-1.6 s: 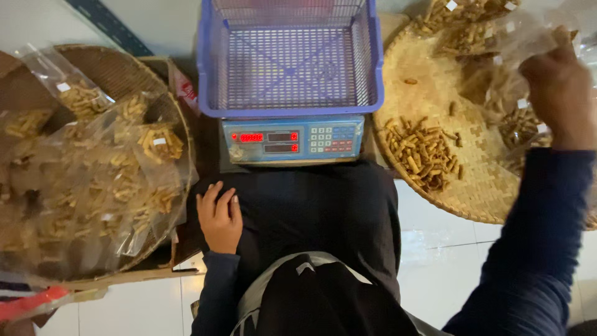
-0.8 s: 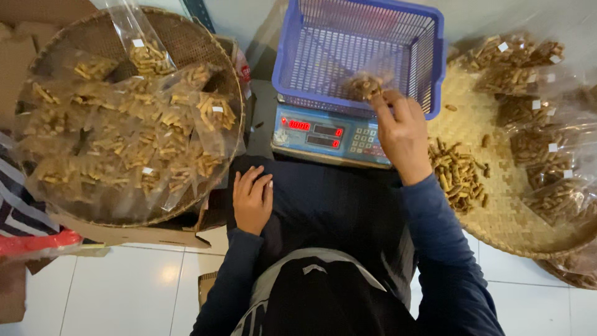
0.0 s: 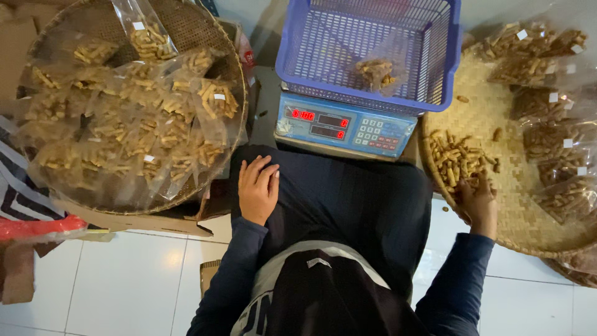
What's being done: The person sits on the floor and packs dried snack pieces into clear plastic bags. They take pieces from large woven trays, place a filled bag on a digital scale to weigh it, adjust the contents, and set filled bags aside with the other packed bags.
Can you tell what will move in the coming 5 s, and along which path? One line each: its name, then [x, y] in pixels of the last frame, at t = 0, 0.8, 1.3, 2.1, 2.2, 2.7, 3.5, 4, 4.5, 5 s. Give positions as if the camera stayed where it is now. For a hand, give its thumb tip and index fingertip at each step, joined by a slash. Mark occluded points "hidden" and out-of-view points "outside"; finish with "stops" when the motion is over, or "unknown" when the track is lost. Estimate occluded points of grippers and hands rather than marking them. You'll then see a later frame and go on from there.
clear plastic bag of snack sticks: [376, 73] [376, 73] [390, 65] [377, 76] stops
left hand: [276, 171]/[275, 167] [357, 80]/[387, 62] [376, 73]/[385, 63] [363, 97]/[377, 72] [331, 109]/[336, 82] [271, 172]/[268, 165] [273, 169]/[272, 162] [267, 168]/[266, 163] [274, 166]/[274, 160] [272, 167]/[271, 161]
right hand: [460, 178]/[475, 168] [499, 163]/[509, 168] [411, 62]/[425, 56] [467, 102]/[469, 99] [489, 130]/[496, 125] [456, 183]/[476, 168] [452, 128]/[456, 127] [462, 130]/[485, 116] [458, 184]/[467, 186] [490, 188]/[499, 190]

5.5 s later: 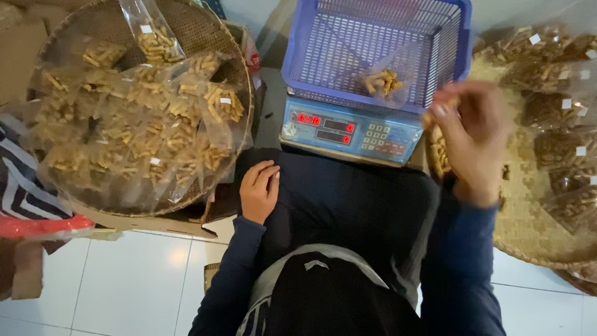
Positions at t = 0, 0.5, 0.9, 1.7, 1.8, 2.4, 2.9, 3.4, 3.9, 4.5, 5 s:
clear plastic bag of snack sticks: [383, 83] [383, 83] [383, 83] [383, 83] [382, 83] [384, 92] [387, 96] [385, 83] [369, 84] stops
left hand: [276, 173]/[276, 167] [273, 172]/[273, 166] [278, 170]/[277, 165] [286, 175]/[286, 170] [298, 180]/[300, 173] [347, 72]/[385, 81] [380, 92]/[393, 85] [369, 51]/[395, 70] [348, 57]/[346, 57] [257, 179]/[250, 164] [375, 98]/[351, 63]
right hand: [440, 103]/[453, 93] [481, 134]/[480, 130] [501, 201]/[500, 201] [417, 113]/[407, 86] [411, 93]/[402, 79] [440, 149]/[431, 140] [397, 157]/[413, 138] [401, 78]/[411, 85] [394, 74]/[401, 76] [523, 186]/[522, 192] [397, 174]/[400, 167]

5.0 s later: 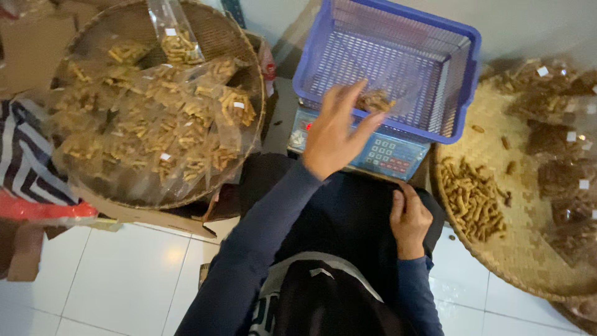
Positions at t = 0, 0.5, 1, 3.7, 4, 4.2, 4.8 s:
clear plastic bag of snack sticks: [375, 101] [382, 77] [154, 16] hidden hidden hidden hidden
clear plastic bag of snack sticks: [576, 243] [576, 243] hidden hidden [512, 117] [420, 82] [376, 99]
left hand: [380, 117]/[359, 82] [377, 23]/[373, 32] outside [296, 179]/[297, 173] [295, 181]/[297, 175] stops

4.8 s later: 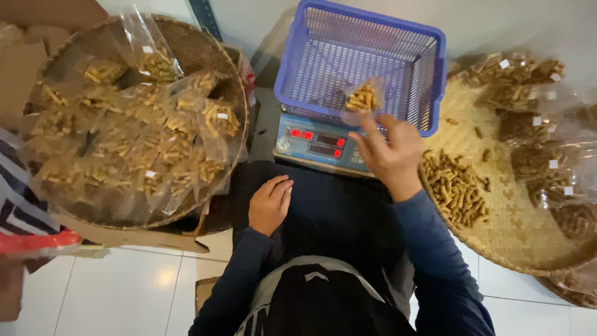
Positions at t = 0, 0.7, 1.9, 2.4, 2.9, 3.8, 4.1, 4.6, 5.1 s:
clear plastic bag of snack sticks: [363, 98] [363, 98] [365, 79] [275, 64] [178, 47] [182, 68] stops
clear plastic bag of snack sticks: [511, 96] [511, 96] [511, 96] [511, 96] [511, 96] [511, 96] [511, 96] [540, 85] [501, 70]
left hand: [289, 188]/[290, 181] [289, 186]/[291, 181] [338, 83]/[352, 71] unknown
right hand: [357, 132]/[368, 114] [450, 184]/[459, 173] [449, 181]/[455, 178] [448, 180]/[455, 179] [449, 183]/[453, 181] [556, 130]/[561, 122] [567, 94]/[596, 85] [550, 99]/[549, 98] [565, 71]/[563, 74]

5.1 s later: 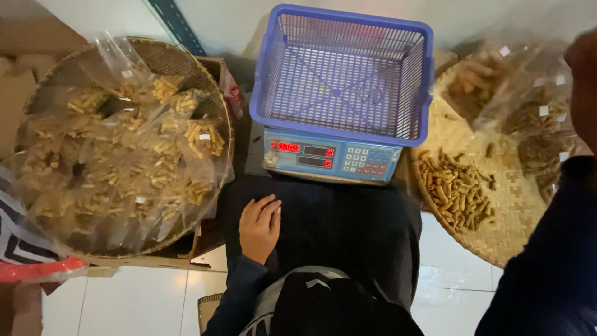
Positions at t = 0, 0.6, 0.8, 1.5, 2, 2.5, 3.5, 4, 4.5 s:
clear plastic bag of snack sticks: [480, 82] [338, 115] [338, 117] [337, 111] [337, 111] [341, 98] [302, 167] [305, 173] [307, 184]
left hand: [277, 208]/[277, 202] [271, 212]/[270, 206] [274, 212]/[274, 206] [275, 212]/[276, 206] [279, 213]/[280, 207] [293, 214]/[294, 208] [297, 180]/[293, 157] [281, 174]/[298, 158] [275, 173]/[299, 163]
right hand: [565, 67]/[562, 71] [372, 136]/[361, 126] [368, 138]/[352, 128] [391, 179]/[394, 172] [367, 140]/[360, 122] [358, 92]/[358, 96] [345, 198]/[344, 164] [352, 198]/[344, 176] [457, 164]/[462, 158]

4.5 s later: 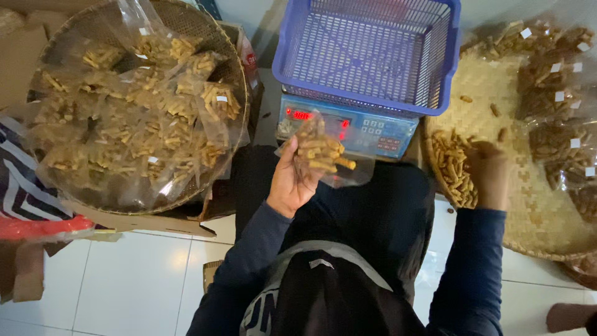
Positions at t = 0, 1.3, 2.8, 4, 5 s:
clear plastic bag of snack sticks: [320, 154] [364, 78] [364, 79] [365, 69] outside
left hand: [292, 136]/[316, 128] [276, 145]/[305, 146] [261, 151]/[289, 142] [353, 64]/[349, 48] outside
right hand: [469, 144]/[475, 139] [386, 91]/[382, 85] [424, 144]/[437, 139] [415, 136]/[426, 125] [403, 130]/[402, 127]

